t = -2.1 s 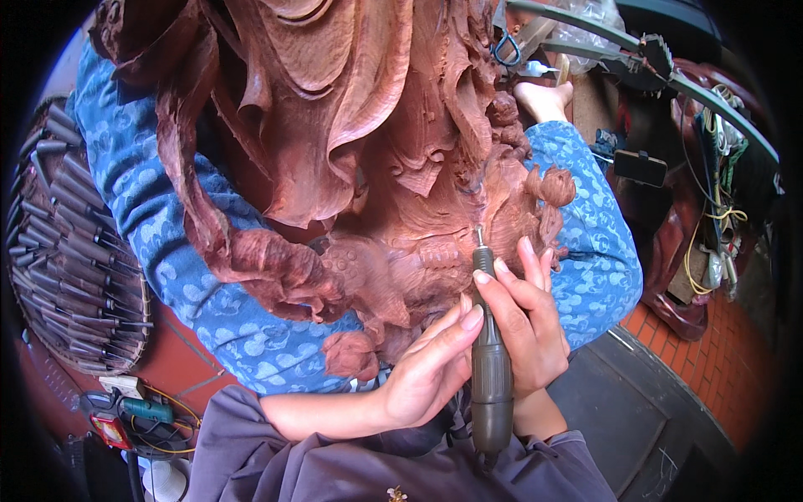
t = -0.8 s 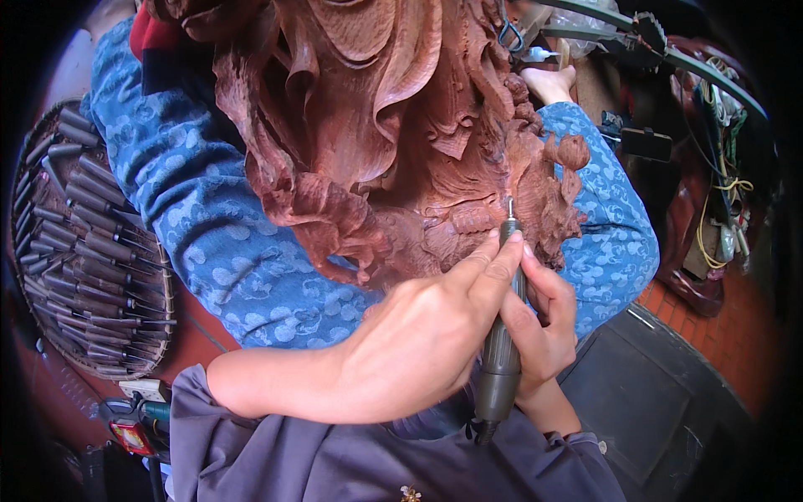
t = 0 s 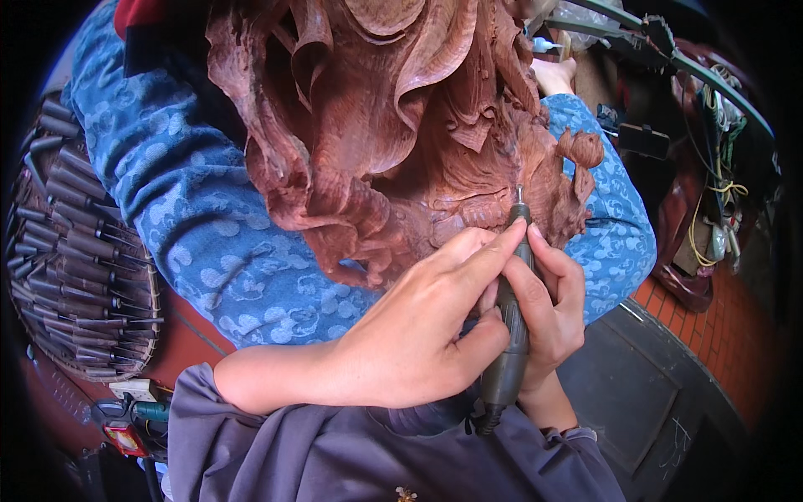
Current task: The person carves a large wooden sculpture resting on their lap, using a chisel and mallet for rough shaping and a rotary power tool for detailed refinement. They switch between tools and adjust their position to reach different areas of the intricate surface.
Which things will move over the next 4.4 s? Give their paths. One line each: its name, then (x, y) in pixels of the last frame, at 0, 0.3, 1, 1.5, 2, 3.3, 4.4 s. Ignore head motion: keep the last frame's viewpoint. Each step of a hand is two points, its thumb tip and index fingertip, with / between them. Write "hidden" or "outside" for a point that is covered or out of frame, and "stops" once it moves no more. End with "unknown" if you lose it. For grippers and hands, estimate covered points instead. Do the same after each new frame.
dark rotary tool handpiece: (509, 320) (515, 319) (521, 317) (525, 315) (526, 317) (514, 318) (579, 309)
thin metal carving bit: (518, 192) (517, 192) (519, 191) (518, 189) (516, 192) (519, 191) (520, 217)
left hand: (478, 322)/(528, 220) (479, 314)/(532, 220) (486, 308)/(536, 216) (490, 304)/(537, 215) (489, 304)/(538, 217) (486, 302)/(530, 216) (565, 291)/(569, 272)
right hand: (487, 286)/(507, 248) (491, 283)/(508, 247) (499, 282)/(511, 246) (500, 282)/(513, 246) (500, 279)/(513, 246) (497, 279)/(508, 248) (540, 300)/(557, 259)

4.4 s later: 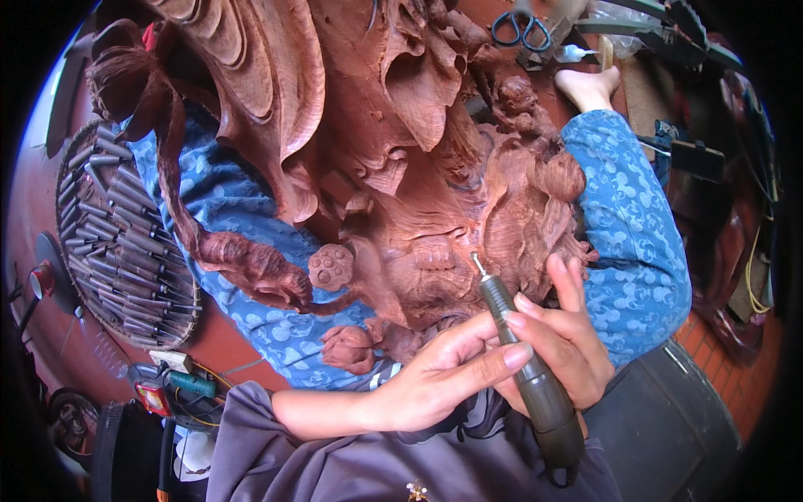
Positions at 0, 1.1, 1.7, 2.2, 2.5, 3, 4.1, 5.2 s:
dark rotary tool handpiece: (533, 374) (531, 357) (551, 396) (544, 387) (526, 390) (489, 374) (678, 330) (587, 138)
thin metal carving bit: (478, 262) (464, 245) (516, 294) (516, 298) (491, 319) (501, 332) (707, 306) (593, 109)
left hand: (515, 352)/(543, 328) (506, 319)/(544, 317) (547, 395)/(570, 366) (545, 391)/(561, 361) (519, 389)/(523, 351) (490, 390)/(488, 322) (639, 425)/(659, 373) (582, 330)/(584, 288)
right hand: (488, 356)/(508, 315) (490, 332)/(505, 287) (528, 383)/(536, 361) (592, 362)/(607, 351) (662, 284)/(664, 286) (581, 237)/(597, 231) (673, 331)/(668, 322) (583, 143)/(592, 141)

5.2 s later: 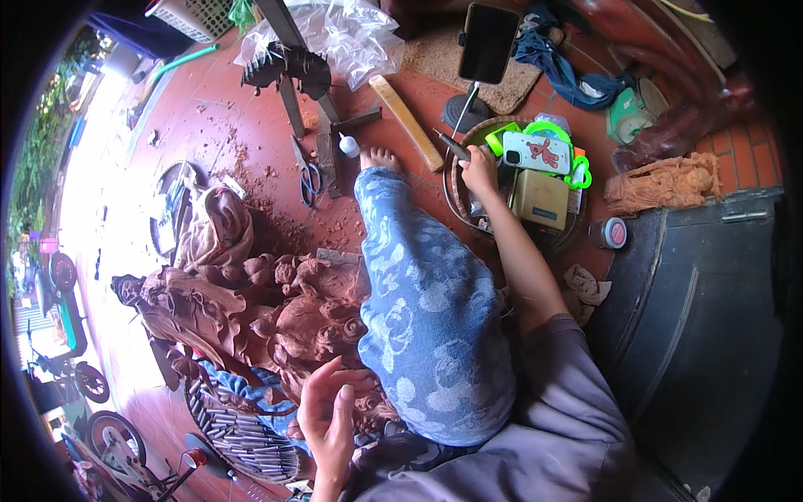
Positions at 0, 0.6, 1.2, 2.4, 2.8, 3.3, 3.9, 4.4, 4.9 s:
long wooden mallet: (406, 123) (406, 123) (406, 123) (406, 123) (410, 113) (431, 95) (462, 142) (398, 432) (270, 394)
thin metal carving bit: (437, 132) (450, 124) (455, 125) hidden hidden hidden hidden hidden hidden
left hand: (348, 386)/(334, 360) (357, 385)/(347, 360) (362, 391)/(353, 365) (343, 423)/(335, 403) (313, 407)/(308, 389) (322, 431)/(314, 416) (246, 443)/(242, 434) (263, 404)/(244, 399) (267, 392)/(243, 391)
right hand: (463, 161)/(468, 150) (470, 162)/(475, 143) (474, 163)/(478, 136) (443, 180)/(444, 168) (418, 143)/(425, 133) (393, 167)/(397, 155) (482, 197)/(494, 188) (451, 256)/(459, 240) (339, 345)/(316, 334)

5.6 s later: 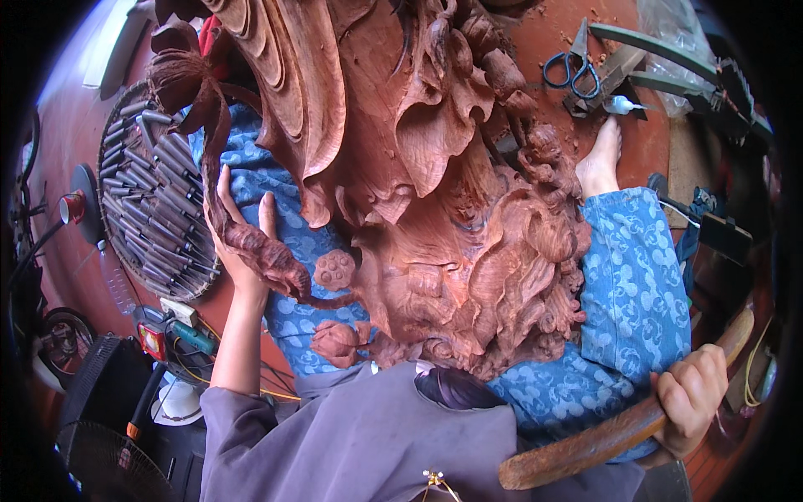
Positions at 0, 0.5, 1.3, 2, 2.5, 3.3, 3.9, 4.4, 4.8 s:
dark rotary tool handpiece: hidden hidden hidden hidden hidden hidden (654, 215) (654, 215) (672, 323)
long wooden mallet: (634, 422) (631, 421) (629, 384) (631, 360) (623, 386) (616, 414) (694, 225) (610, 126) (642, 136)
left hand: (266, 195)/(222, 167) (264, 197)/(219, 169) (206, 284)/(202, 281) (165, 254)/(168, 249) (158, 233)/(159, 227) (151, 235)/(152, 233) (148, 267)/(146, 268) (135, 257)/(132, 251) (135, 233)/(131, 216)
right hand: (649, 389)/(665, 380) (643, 399)/(659, 383) (661, 376)/(663, 342) (663, 358)/(668, 339) (652, 371)/(663, 352) (636, 390)/(644, 380) (670, 258)/(666, 245) (594, 139)/(604, 134) (633, 200)/(632, 204)

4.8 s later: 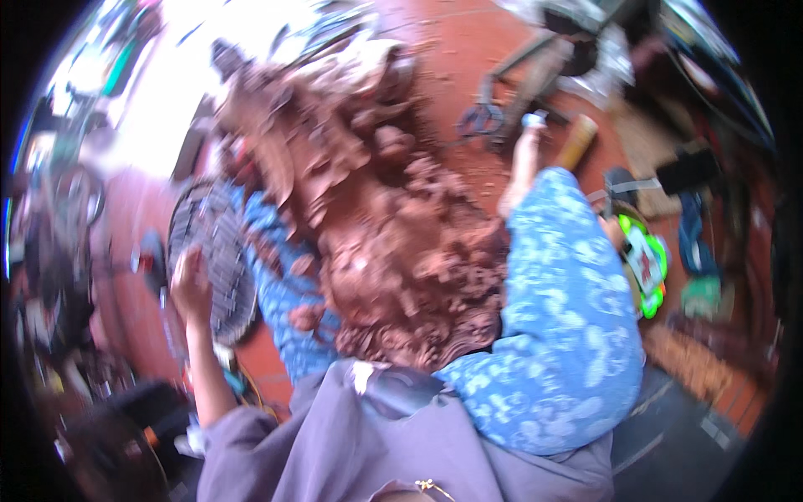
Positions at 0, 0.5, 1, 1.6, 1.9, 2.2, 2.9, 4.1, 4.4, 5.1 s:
dark rotary tool handpiece: (639, 281) outside (369, 409) (404, 406) (475, 359) (498, 326) (501, 331) (438, 419) (411, 459) (404, 449)
thin metal carving bit: hidden hidden (394, 335) (394, 351) (453, 179) (500, 16) (554, 18) hidden hidden hidden
round-headed sanding bit: hidden hidden hidden hidden hidden hidden hidden (375, 351) (355, 401) (352, 406)
left hand: (198, 258)/(197, 249) (463, 472)/(452, 444) (419, 422)/(377, 397) (416, 390)/(415, 364) (429, 279)/(430, 280) (486, 31)/(486, 21) (552, 28)/(549, 15) (359, 352)/(373, 330) (340, 417)/(341, 372) (348, 412)/(352, 379)
right hand: (598, 205)/(600, 209) outside/(643, 490) (411, 404)/(434, 383) (412, 397)/(419, 379) (455, 373)/(464, 355) (475, 346)/(480, 322) (475, 347)/(485, 330) (430, 413)/(436, 400) (411, 441)/(407, 415) (409, 439)/(414, 426)

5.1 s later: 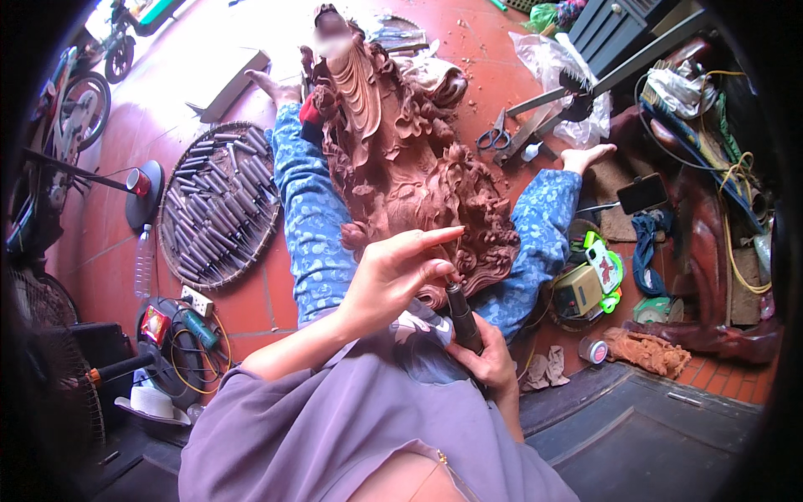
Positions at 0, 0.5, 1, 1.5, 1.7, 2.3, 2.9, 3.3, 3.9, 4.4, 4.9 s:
dark rotary tool handpiece: (467, 330) (458, 326) (453, 307) (436, 314) (424, 301) (310, 269) (371, 244) (364, 203) (387, 211) (387, 211) (392, 217)
round-headed sanding bit: (448, 260) (442, 266) (452, 251) (401, 232) (382, 224) (310, 179) (398, 190) (400, 170) (421, 180) stops
left hand: (444, 265)/(457, 230) (439, 286)/(450, 227) (452, 312)/(463, 301) (423, 285)/(430, 288) (382, 242)/(397, 246) (283, 194)/(317, 202) (382, 202)/(397, 219) (396, 202)/(386, 174) (394, 204)/(407, 186) stops
right hand: (447, 349)/(453, 335) (443, 351)/(446, 339) (435, 334)/(433, 336) (453, 335)/(427, 334) (551, 302)/(563, 294) (574, 289)/(590, 275) (343, 265)/(349, 257) (333, 214)/(343, 213) (353, 218)/(363, 218) (351, 216)/(361, 219) (354, 224)/(367, 228)

